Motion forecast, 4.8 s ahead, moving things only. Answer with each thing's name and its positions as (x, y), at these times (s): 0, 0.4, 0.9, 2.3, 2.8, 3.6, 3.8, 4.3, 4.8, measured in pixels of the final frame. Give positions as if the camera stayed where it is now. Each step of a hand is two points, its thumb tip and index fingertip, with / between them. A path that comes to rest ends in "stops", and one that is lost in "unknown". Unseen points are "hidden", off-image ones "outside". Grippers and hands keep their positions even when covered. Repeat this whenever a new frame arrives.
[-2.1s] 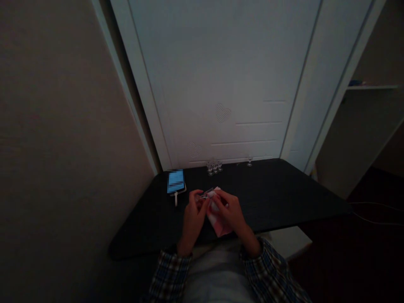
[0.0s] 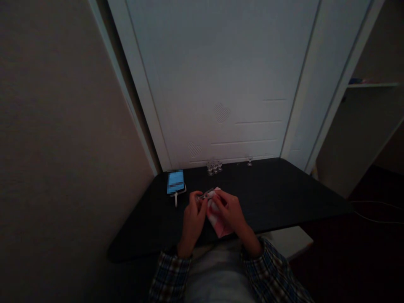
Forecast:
left hand: (206, 200)/(204, 195) (208, 201)/(205, 202) (204, 202)/(205, 204) (204, 200)/(204, 197) (204, 200)/(205, 203) (205, 200)/(203, 195) (205, 200)/(202, 192) (201, 199)/(205, 200) (207, 200)/(208, 203)

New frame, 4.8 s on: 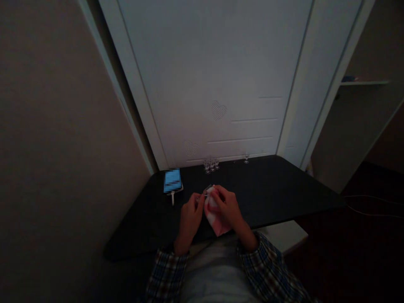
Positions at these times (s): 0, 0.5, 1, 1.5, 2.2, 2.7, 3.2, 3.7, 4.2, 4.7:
pink and white cloth: (215, 213) (215, 214) (216, 214) (215, 214) (215, 213) (216, 212) (219, 206) (218, 204) (216, 208) (215, 210)
left hand: (203, 198)/(205, 200) (206, 199)/(203, 194) (206, 200)/(206, 200) (207, 201)/(206, 201) (202, 197)/(200, 192) (201, 197)/(200, 193) stops
right hand: (213, 193)/(209, 193) (213, 195)/(209, 195) (215, 195)/(211, 196) (214, 195)/(211, 197) (213, 194)/(212, 190) (214, 192)/(210, 190) (222, 187)/(216, 183) (222, 187)/(217, 178) (219, 194)/(211, 188) (214, 195)/(206, 192)

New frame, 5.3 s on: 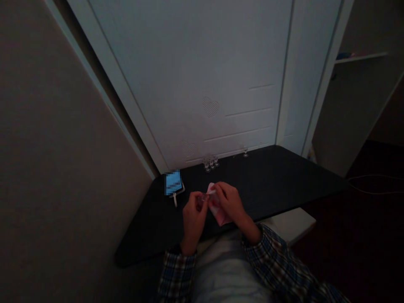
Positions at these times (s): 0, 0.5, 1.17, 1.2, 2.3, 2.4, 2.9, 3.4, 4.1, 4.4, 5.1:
right hand: (217, 187)/(212, 191) (215, 192)/(212, 187) (213, 194)/(212, 187) (213, 194)/(211, 188) (211, 197)/(211, 194) (210, 197)/(211, 194) (215, 189)/(217, 194) (212, 193)/(213, 193) (214, 192)/(214, 183) (213, 192)/(210, 184) (215, 189)/(212, 190)

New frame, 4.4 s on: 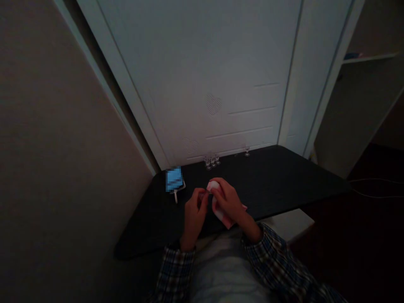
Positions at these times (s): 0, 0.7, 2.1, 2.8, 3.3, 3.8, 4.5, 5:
right hand: (214, 190)/(211, 182) (216, 187)/(213, 187) stops

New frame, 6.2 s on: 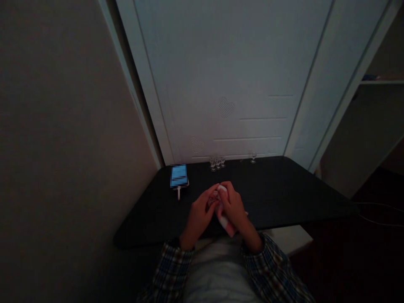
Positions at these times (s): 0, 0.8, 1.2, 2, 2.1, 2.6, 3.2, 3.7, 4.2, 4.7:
left hand: (217, 202)/(218, 187) (214, 199)/(217, 190) (212, 198)/(216, 190) (212, 198)/(216, 195) (212, 198)/(215, 196) (214, 198)/(216, 198) (216, 199)/(215, 195) (217, 201)/(216, 194) (218, 201)/(216, 194) (216, 200)/(215, 199)
right hand: (222, 190)/(219, 188) (226, 188)/(221, 181) (223, 189)/(216, 187) (223, 190)/(215, 189) (223, 189)/(216, 190) (221, 190)/(218, 194) (222, 189)/(219, 195) (230, 187)/(224, 194) stops

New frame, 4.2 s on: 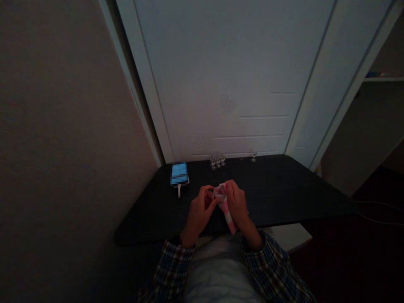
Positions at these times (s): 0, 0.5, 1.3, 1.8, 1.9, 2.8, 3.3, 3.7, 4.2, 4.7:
left hand: (219, 198)/(216, 192) (216, 198)/(216, 197) (218, 198)/(216, 192) (216, 197)/(216, 198) (218, 198)/(216, 194) (218, 198)/(217, 192) (217, 197)/(216, 191) (217, 197)/(216, 193) (214, 195)/(213, 194) (210, 193)/(209, 190)
right hand: (229, 184)/(224, 191) (228, 185)/(222, 191) (229, 185)/(223, 191) (228, 185)/(222, 192) (228, 185)/(223, 191) (228, 185)/(223, 191) (228, 185)/(223, 190) (227, 185)/(222, 189) (227, 185)/(221, 184) (224, 186)/(221, 182)

